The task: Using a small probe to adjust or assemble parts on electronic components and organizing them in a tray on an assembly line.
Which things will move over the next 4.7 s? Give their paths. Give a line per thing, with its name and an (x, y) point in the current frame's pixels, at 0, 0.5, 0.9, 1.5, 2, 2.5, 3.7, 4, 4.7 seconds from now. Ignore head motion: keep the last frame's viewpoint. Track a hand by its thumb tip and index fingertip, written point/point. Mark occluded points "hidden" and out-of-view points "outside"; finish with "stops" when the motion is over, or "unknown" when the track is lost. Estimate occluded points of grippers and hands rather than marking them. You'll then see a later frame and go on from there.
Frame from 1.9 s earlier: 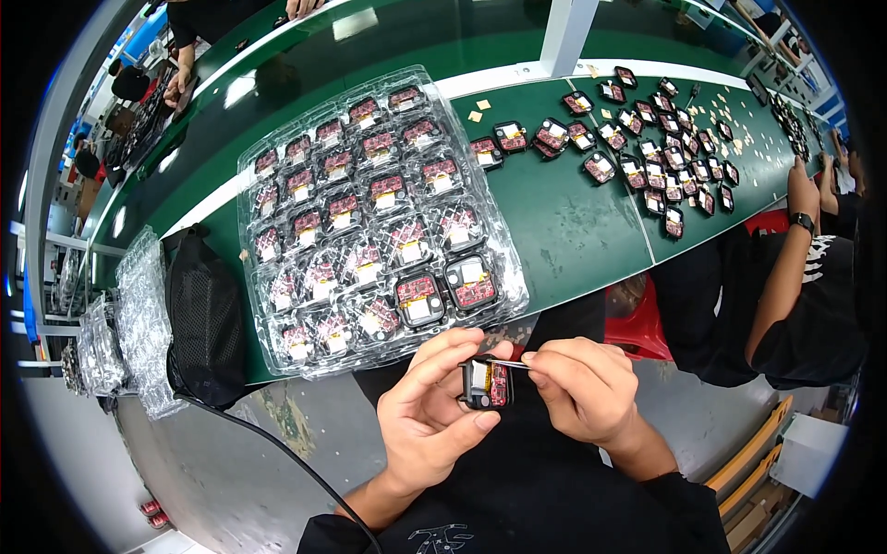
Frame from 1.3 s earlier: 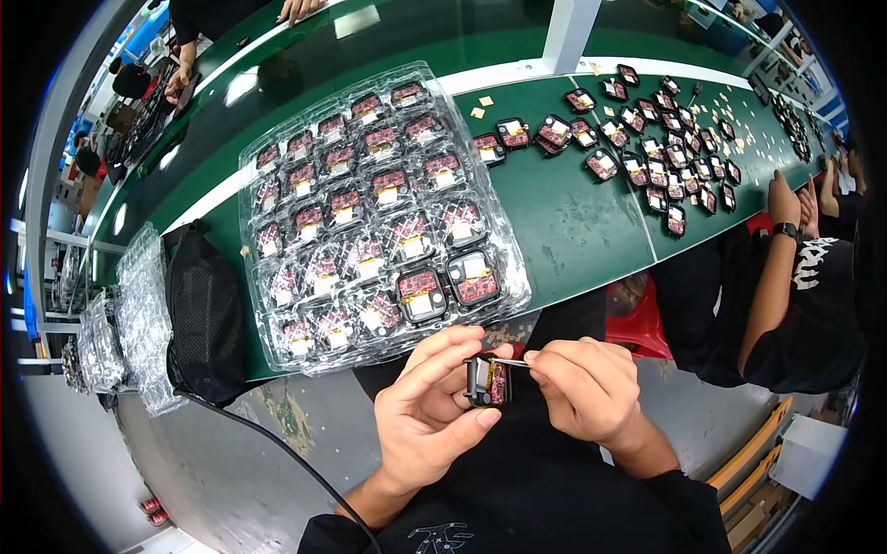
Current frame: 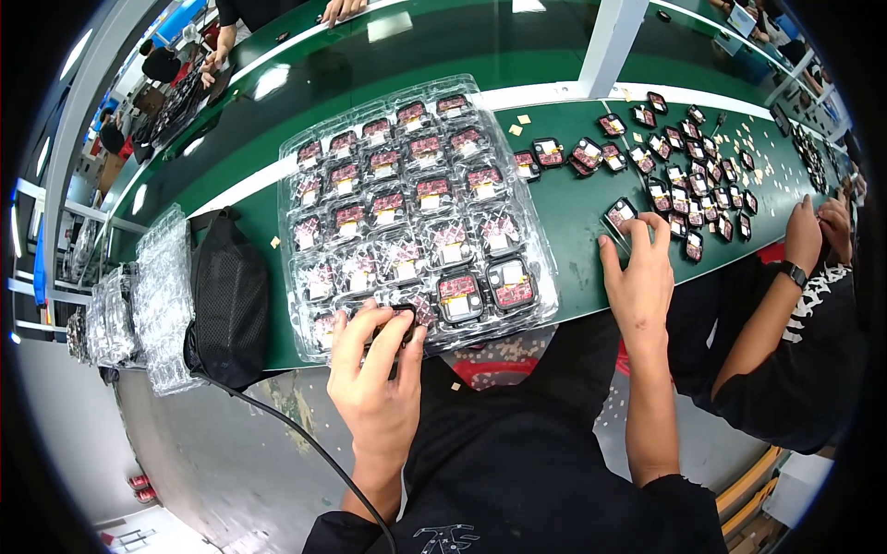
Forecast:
metal tweezers: (614, 235) (612, 257) (635, 295) (558, 379) (536, 372) stops
black module with red circuit board: (401, 320) (412, 303) (412, 311) stops
black module with red circuit board: (621, 217) (615, 231) (620, 255) (520, 393) (517, 389) (514, 387) (510, 389) (513, 389) (517, 385)
left hand: (413, 336)/(404, 315) (446, 357)/(417, 307) (442, 371)/(408, 331) (500, 429)/(510, 352) (512, 431)/(496, 355) (510, 429)/(494, 353) (520, 425)/(500, 350) (523, 427)/(503, 353) (526, 417)/(506, 348)
right hand: (609, 240)/(628, 227) (608, 253)/(623, 243) (605, 282)/(632, 265) (536, 420)/(559, 360) (548, 379)/(553, 367) (550, 375)/(554, 368) (551, 379)/(558, 368) (545, 380)/(551, 369) (558, 375)/(560, 367)

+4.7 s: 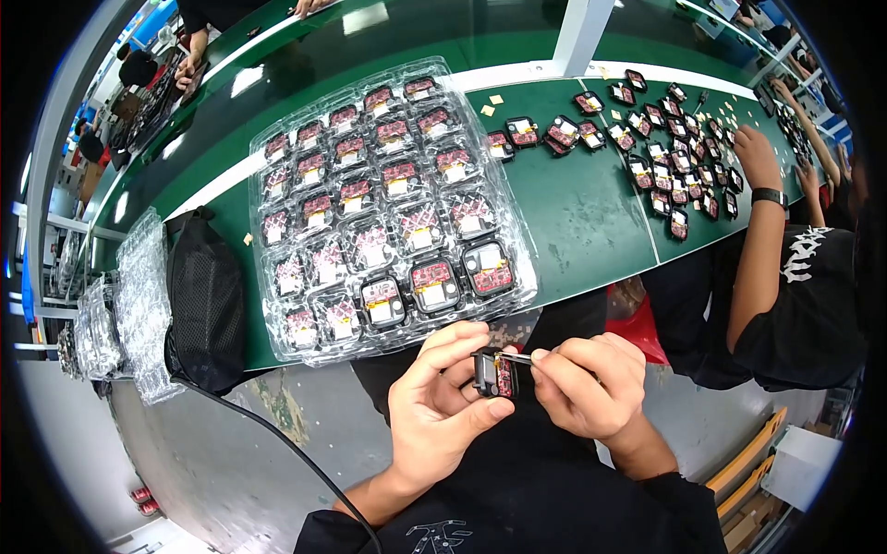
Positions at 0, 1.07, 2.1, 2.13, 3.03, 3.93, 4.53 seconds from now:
metal tweezers: (520, 357) (519, 358) hidden hidden (583, 248) (606, 284) (570, 442)
black module with red circuit board: (495, 375) (497, 373) (310, 352) (308, 352) (334, 313) stops
black module with red circuit board: (564, 132) (564, 132) (566, 139) (564, 144) (571, 230) (577, 245) (509, 417)
left hand: (509, 408)/(483, 336) (511, 405)/(484, 337) (330, 363)/(298, 368) (331, 360)/(301, 366) (392, 349)/(347, 308) (391, 358)/(336, 316) (482, 460)/(499, 363)
right hand: (541, 362)/(542, 354) (534, 364)/(538, 354) (554, 171)/(566, 148) (557, 173)/(572, 152) (567, 250)/(587, 231) (567, 274)/(592, 240) (520, 455)/(522, 397)

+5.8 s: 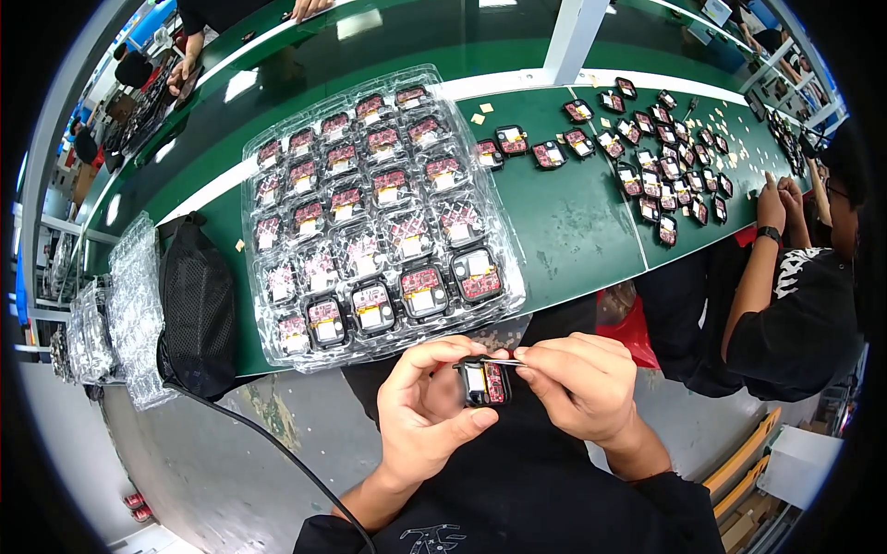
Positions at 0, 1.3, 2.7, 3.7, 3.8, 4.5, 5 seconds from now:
metal tweezers: (504, 361) (527, 330) (555, 382) (502, 358) (502, 358) (496, 362) (556, 245)
black module with red circuit board: (485, 382) (279, 341) (284, 331) stops
black module with red circuit board: (547, 154) (547, 154) (504, 371) (476, 376) (475, 376) (476, 382) (336, 374)
left hand: (494, 421)/(462, 352) (294, 349)/(262, 340) (460, 417)/(469, 345) (487, 416)/(459, 341) (487, 418)/(459, 342) (494, 420)/(463, 346) (380, 396)/(308, 366)
right hand: (520, 371)/(525, 355) (530, 336)/(536, 318) (510, 398)/(521, 345) (513, 366)/(517, 349) (512, 367)/(515, 349) (510, 368)/(515, 354) (553, 254)/(556, 235)

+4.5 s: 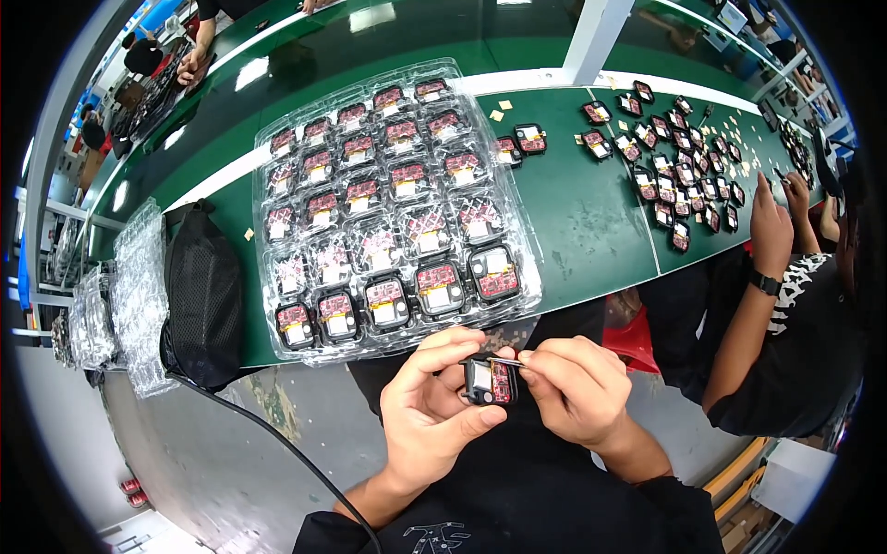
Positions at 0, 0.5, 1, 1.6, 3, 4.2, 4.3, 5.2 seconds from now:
metal tweezers: (509, 361) (572, 245) (556, 154) (559, 213) (516, 350) (509, 355) (504, 353) (634, 259)
black module with red circuit board: (491, 381) (350, 371) (280, 280) (281, 269) stops
black module with red circuit board: (531, 138) (531, 138) (531, 138) (552, 204) (497, 373) (494, 374) (490, 370) (321, 260)
black module with red circuit board: hidden hidden hidden hidden (647, 234) (647, 234) (647, 234) (636, 249)
left hand: (505, 420)/(477, 345) (392, 393)/(319, 360) (305, 288)/(286, 273) (309, 299)/(286, 275) (497, 415)/(470, 332) (503, 404)/(470, 340) (497, 400)/(465, 338) (341, 280)/(322, 270)
right hand: (522, 367)/(528, 353) (568, 254)/(572, 235) (553, 164)/(555, 147) (555, 227)/(566, 209) (540, 362)/(536, 343) (533, 364)/(531, 348) (531, 364)/(525, 348) (625, 258)/(640, 246)

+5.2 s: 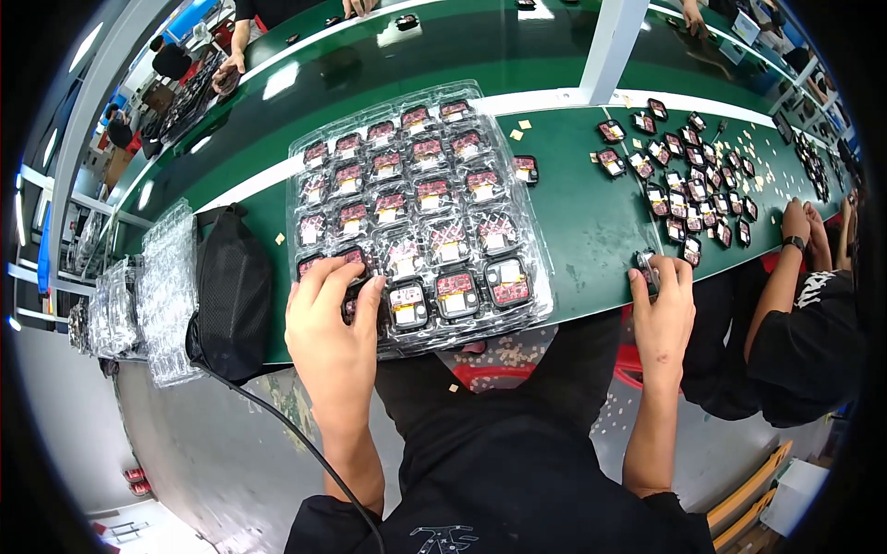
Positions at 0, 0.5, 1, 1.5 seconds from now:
metal tweezers: (647, 274) (617, 374) (553, 364) (533, 356)
black module with red circuit board: (647, 263) (580, 348) (517, 366) (511, 366)
left hand: (368, 282)/(351, 272) (510, 407)/(478, 328) (508, 413)/(502, 330) (504, 412)/(496, 326)
right hand: (638, 272)/(653, 261) (556, 386)/(602, 341) (538, 386)/(545, 334) (556, 364)/(558, 347)

